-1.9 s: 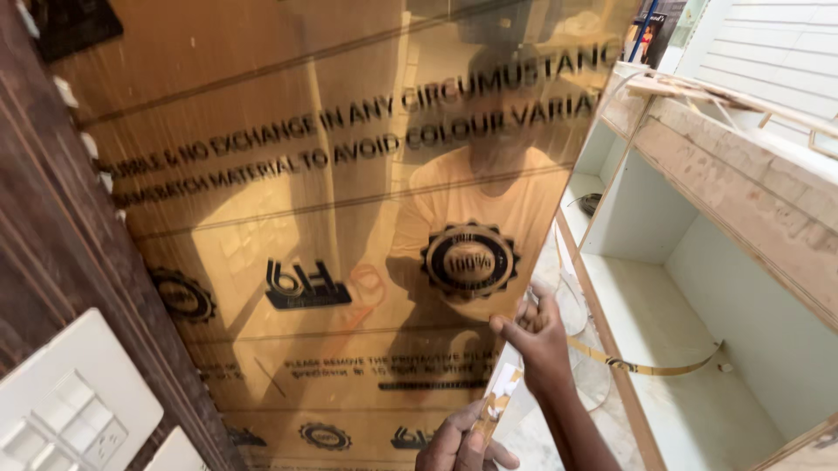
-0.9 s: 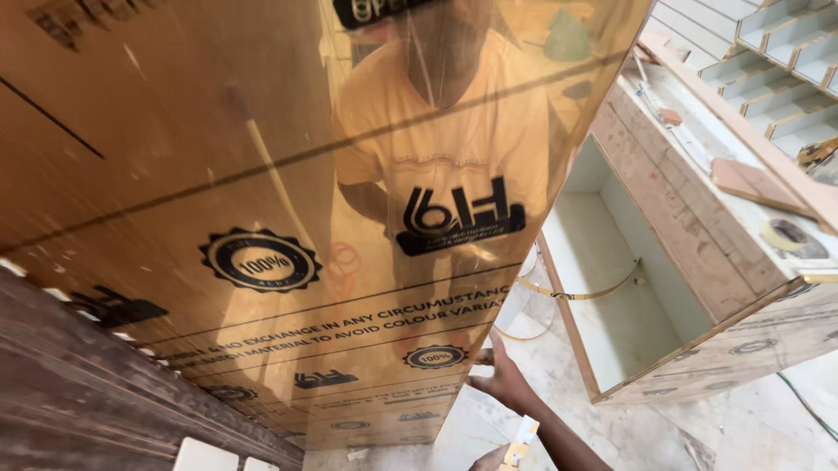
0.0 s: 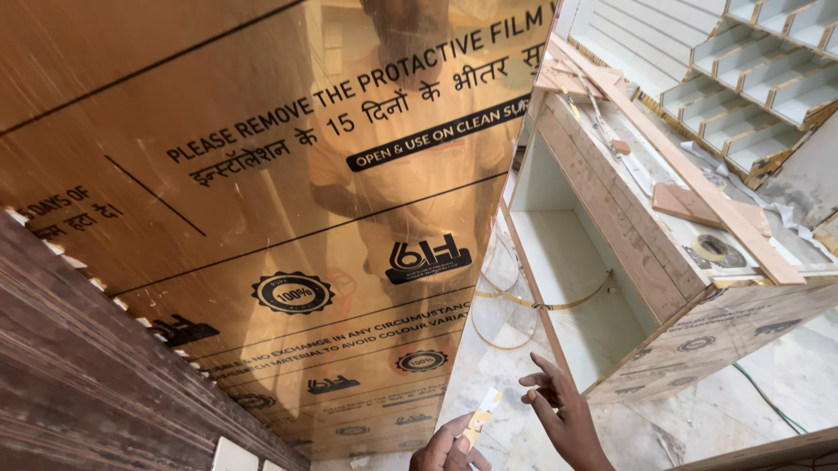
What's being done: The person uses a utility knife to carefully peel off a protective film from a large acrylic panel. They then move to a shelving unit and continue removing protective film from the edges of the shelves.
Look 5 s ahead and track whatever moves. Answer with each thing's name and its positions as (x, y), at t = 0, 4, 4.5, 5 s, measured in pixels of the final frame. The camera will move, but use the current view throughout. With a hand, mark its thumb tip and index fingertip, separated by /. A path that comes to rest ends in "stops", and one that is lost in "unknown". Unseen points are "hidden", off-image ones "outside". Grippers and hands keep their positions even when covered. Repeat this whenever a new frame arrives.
utility knife blade with gold wrapping: (481, 417) hidden (563, 377) (701, 337)
left hand: (461, 438)/(474, 417) (470, 385)/(483, 364) (545, 396)/(555, 382) (679, 345)/(689, 339)
right hand: (532, 395)/(537, 357) (656, 56)/outside (648, 389)/(668, 351) (726, 381)/(775, 350)

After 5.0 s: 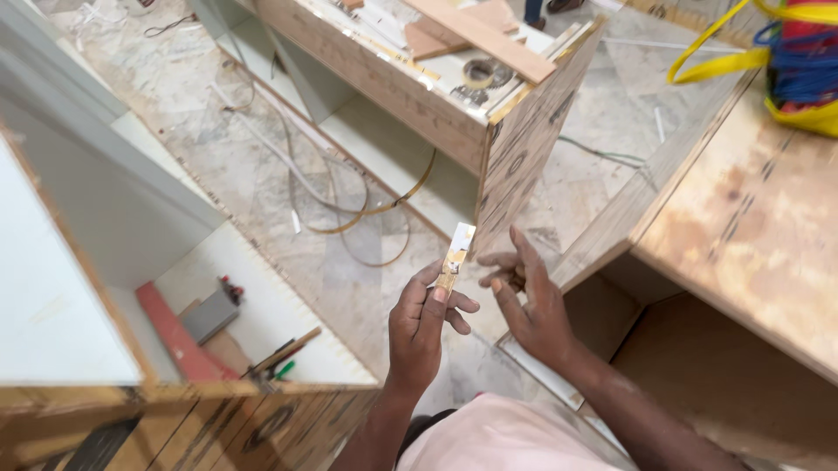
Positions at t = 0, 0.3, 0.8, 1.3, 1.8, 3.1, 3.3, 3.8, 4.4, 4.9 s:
utility knife blade with gold wrapping: (454, 258) (502, 179) (515, 94) (460, 40) (462, 59) hidden hidden hidden outside outside
left hand: (437, 286)/(448, 262) (479, 202)/(491, 186) (486, 102)/(505, 103) (437, 47)/(455, 43) (450, 69)/(457, 64) unknown
right hand: (496, 283)/(517, 225) (508, 255)/(536, 207) (514, 163)/(555, 139) (515, 61)/(537, 36) outside outside outside outside outside outside

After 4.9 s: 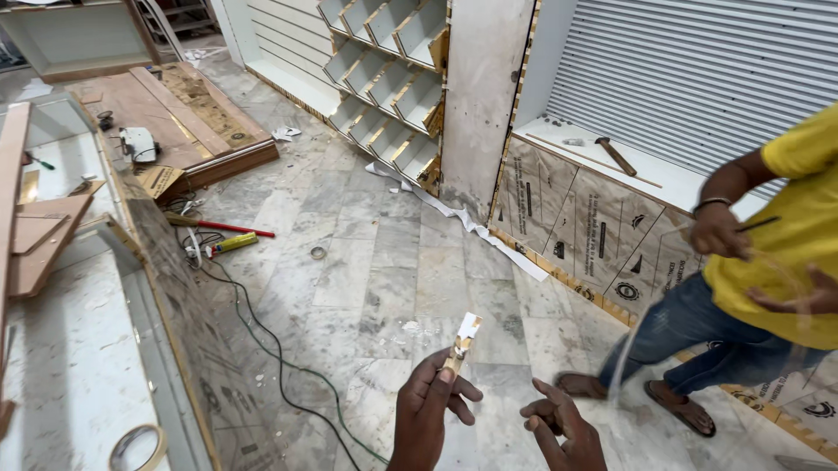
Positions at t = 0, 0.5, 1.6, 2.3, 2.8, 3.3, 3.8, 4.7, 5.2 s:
utility knife blade with gold wrapping: (462, 344) (422, 188) (399, 52) (366, 28) (361, 6) (376, 6) outside (393, 27) (384, 10)
left hand: (445, 366)/(459, 350) (409, 200)/(421, 193) (395, 61)/(397, 54) (358, 32)/(365, 32) (353, 12)/(357, 10) (366, 9)/(374, 8) outside (389, 24)/(395, 30) (378, 13)/(384, 10)
right hand: (533, 416)/(540, 383) (459, 226)/(468, 189) (406, 77)/(407, 52) (399, 22)/(405, 14) outside outside stops

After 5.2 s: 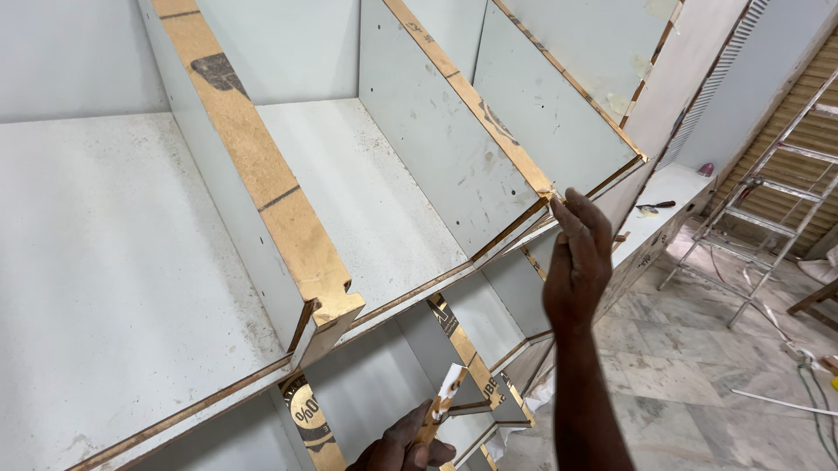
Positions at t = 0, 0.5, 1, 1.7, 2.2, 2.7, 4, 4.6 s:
utility knife blade with gold wrapping: (443, 402) (456, 403) (451, 404) (451, 399) (447, 395) (444, 394) (478, 288) (469, 236)
left hand: (413, 436)/(418, 401) (430, 438)/(437, 408) (426, 438)/(433, 407) (425, 432)/(432, 401) (424, 429)/(428, 398) (420, 430)/(425, 403) (456, 325)/(464, 294) (454, 266)/(462, 243)
right hand: (567, 230)/(554, 204) (576, 218)/(550, 201) (591, 220)/(577, 190) (581, 232)/(551, 217) (564, 217)/(544, 207) (562, 235)/(558, 209) (581, 219)/(542, 204) (597, 198)/(549, 202)

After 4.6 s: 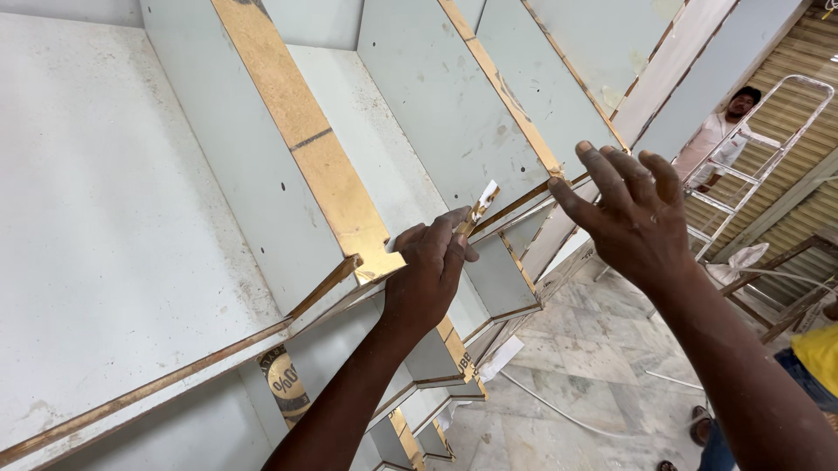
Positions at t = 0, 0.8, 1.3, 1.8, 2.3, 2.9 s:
right hand: (606, 183)/(558, 183) (595, 208)/(565, 194) (582, 173)/(561, 174) (583, 167)/(561, 175) (602, 167)/(586, 171) (533, 244)/(567, 194)

